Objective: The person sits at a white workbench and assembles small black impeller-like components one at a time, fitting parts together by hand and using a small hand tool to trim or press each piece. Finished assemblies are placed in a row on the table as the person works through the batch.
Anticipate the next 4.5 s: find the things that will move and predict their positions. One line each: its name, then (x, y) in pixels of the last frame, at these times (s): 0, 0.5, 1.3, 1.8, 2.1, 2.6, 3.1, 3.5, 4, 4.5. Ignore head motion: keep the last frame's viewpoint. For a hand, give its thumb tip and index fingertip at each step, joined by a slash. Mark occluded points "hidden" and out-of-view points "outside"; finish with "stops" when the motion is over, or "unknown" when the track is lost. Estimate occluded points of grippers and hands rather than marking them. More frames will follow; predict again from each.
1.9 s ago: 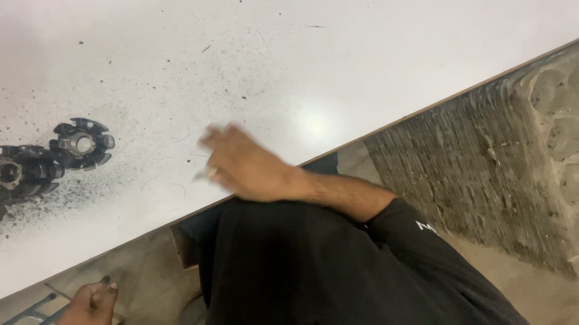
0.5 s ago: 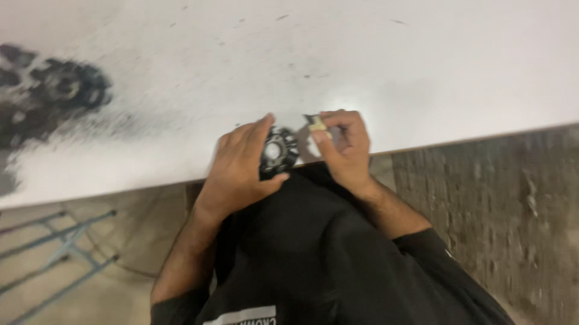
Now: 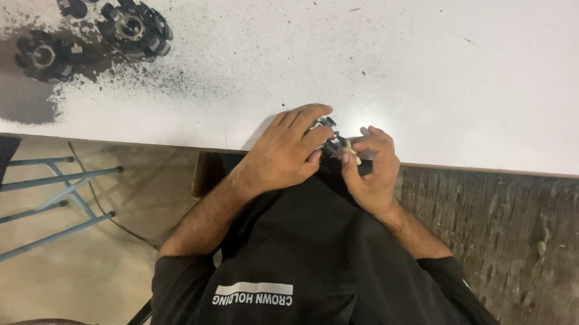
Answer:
small blade with taped handle: (350, 151) (351, 118) (347, 141) (345, 144) (346, 142) (348, 140) (349, 141) (354, 140) (349, 123) (348, 124)
black stator core with metal hub: (320, 138) (322, 127) (327, 127) stops
left hand: (320, 154)/(331, 130) (332, 135)/(320, 121) (329, 133)/(327, 119) (324, 133)/(323, 124) (328, 138)/(325, 130) (328, 129)/(325, 126) (328, 128)/(327, 125) (322, 124)/(314, 120) (324, 125)/(319, 113) (321, 123)/(320, 112)
right hand: (347, 150)/(357, 143) (348, 123)/(358, 118) (344, 143)/(353, 135) (340, 142)/(346, 134) (341, 140)/(346, 132) (343, 140)/(349, 132) (345, 139)/(346, 134) (351, 137)/(356, 133) (347, 130)/(356, 125) (344, 126)/(351, 122)

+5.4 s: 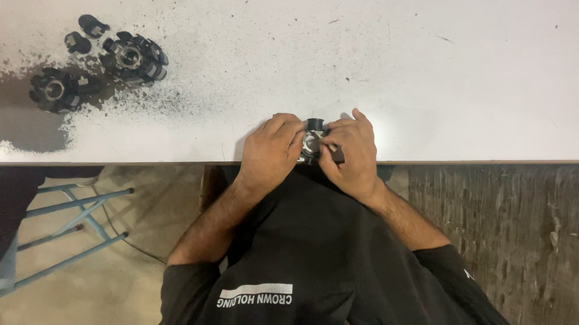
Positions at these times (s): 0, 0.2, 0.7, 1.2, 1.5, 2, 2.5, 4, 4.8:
small blade with taped handle: (329, 144) (329, 144) (330, 144) (331, 145) (326, 141) (360, 117) (369, 114) (346, 121) (339, 121)
black stator core with metal hub: (309, 143) (310, 143) (311, 141) (313, 141) (313, 140) (343, 115) (412, 67) stops
black stator core with metal hub: (129, 56) (129, 56) (129, 56) (129, 56) (129, 56) (129, 56) (161, 64) (309, 124) (310, 126)
black stator core with metal hub: (142, 64) (142, 64) (142, 64) (142, 64) (142, 64) (142, 64) (169, 74) (201, 84) (201, 84)
left hand: (301, 134)/(300, 125) (302, 135)/(300, 126) (303, 136)/(301, 128) (301, 137)/(300, 130) (301, 135)/(302, 129) (266, 112)/(258, 101) (190, 84)/(109, 45) (325, 140)/(306, 121) (313, 129)/(315, 115)
right hand: (324, 144)/(328, 140) (323, 144)/(326, 139) (324, 145)/(327, 140) (326, 144)/(329, 140) (322, 143)/(326, 138) (354, 115)/(358, 110) (369, 117)/(376, 113) (345, 125)/(353, 116) (335, 123)/(343, 114)

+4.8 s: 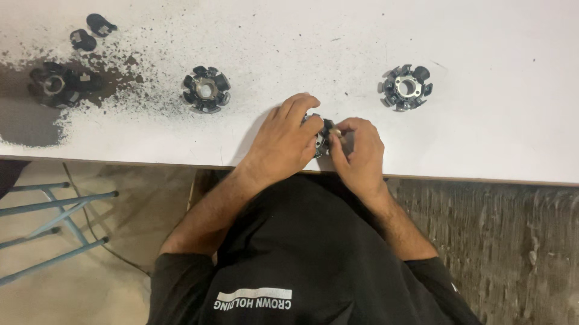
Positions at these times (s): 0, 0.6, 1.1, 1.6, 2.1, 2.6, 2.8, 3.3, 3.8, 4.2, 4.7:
small blade with taped handle: (337, 134) (335, 147) (332, 147) (333, 147) (332, 146) (336, 133) (334, 137) (331, 137) (330, 139) (328, 153) (325, 155)
black stator core with metal hub: (311, 136) (313, 141) (312, 140) (311, 141) (311, 140) (311, 142) (311, 144) (311, 147) stops
left hand: (312, 140)/(315, 127) (310, 142)/(308, 134) (317, 141)/(311, 137) (312, 141)/(309, 136) (312, 140)/(310, 134) (307, 140)/(300, 129) (310, 141)/(303, 129) (307, 140)/(307, 128) (307, 144)/(310, 134) (304, 145)/(304, 136) (302, 150)/(302, 142)
right hand: (333, 136)/(341, 127) (329, 147)/(335, 140) (328, 147)/(332, 141) (328, 147)/(333, 142) (327, 146)/(331, 143) (338, 139)/(344, 135) (331, 140)/(337, 135) (331, 140)/(335, 136) (329, 144)/(334, 139) (323, 154)/(327, 151) (321, 156)/(325, 153)

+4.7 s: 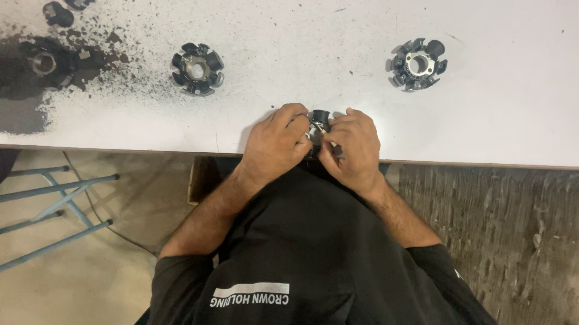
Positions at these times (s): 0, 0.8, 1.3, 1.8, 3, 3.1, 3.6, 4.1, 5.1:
small blade with taped handle: (328, 138) (338, 123) (368, 110) (323, 122) (319, 134) stops
black stator core with metal hub: (314, 134) (324, 130) (380, 86) stops
black stator core with metal hub: (197, 69) (197, 69) (258, 101) (294, 126) stops
left hand: (304, 133)/(304, 124) (294, 117)/(288, 101) (277, 125)/(249, 69) (303, 132)/(292, 124) (296, 130)/(295, 122) (297, 132)/(295, 125) (297, 130)/(294, 123) (302, 132)/(297, 129) (298, 126)/(295, 124)
right hand: (324, 139)/(328, 136) (337, 122)/(340, 114) (369, 112)/(376, 105) (321, 123)/(324, 116) (315, 135)/(316, 127) stops

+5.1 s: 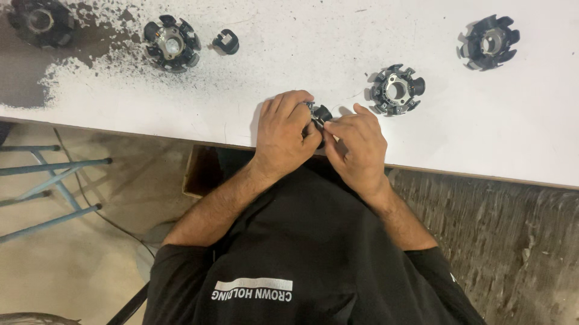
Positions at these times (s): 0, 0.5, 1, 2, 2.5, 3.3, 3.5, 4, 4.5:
small blade with taped handle: (331, 132) (349, 122) (334, 120) (330, 133) (330, 133) (328, 128) (373, 107) (428, 99) (367, 118)
black stator core with metal hub: (309, 125) (308, 126) (307, 126) (311, 131) (312, 131) (317, 126) (360, 108) (416, 91) (417, 91)
black stator core with metal hub: (172, 44) (172, 44) (172, 44) (172, 44) (172, 44) (172, 44) (172, 44) (219, 101) (313, 119)
left hand: (308, 123)/(306, 120) (292, 109)/(280, 101) (307, 121)/(303, 108) (306, 120)/(304, 111) (304, 123)/(301, 116) (301, 125)/(298, 121) (237, 66)/(210, 35) (245, 113)/(186, 43) (324, 133)/(308, 101)
right hand: (326, 132)/(328, 125) (346, 124)/(354, 118) (328, 121)/(336, 116) (325, 136)/(329, 128) (325, 135)/(328, 128) (329, 128)/(330, 121) (368, 105)/(372, 101) (425, 106)/(437, 103) (365, 123)/(376, 117)

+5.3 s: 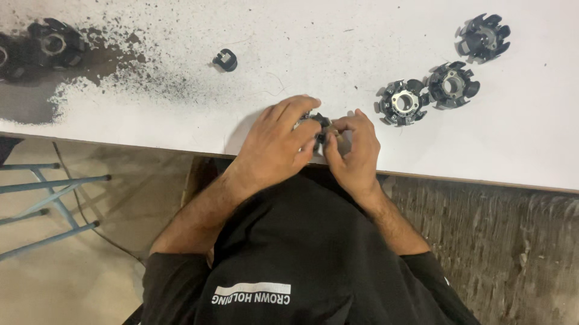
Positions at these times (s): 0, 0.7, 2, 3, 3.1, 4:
small blade with taped handle: (332, 130) (325, 141) (332, 135) (325, 144) (323, 145) (319, 142)
left hand: (310, 145)/(312, 131) (305, 138)/(302, 130) (303, 126)/(301, 114) (299, 133)/(297, 124) stops
right hand: (329, 133)/(337, 126) (320, 141)/(323, 134) (327, 134)/(333, 128) (319, 142)/(321, 137) (318, 143)/(320, 138) (314, 144)/(315, 138)

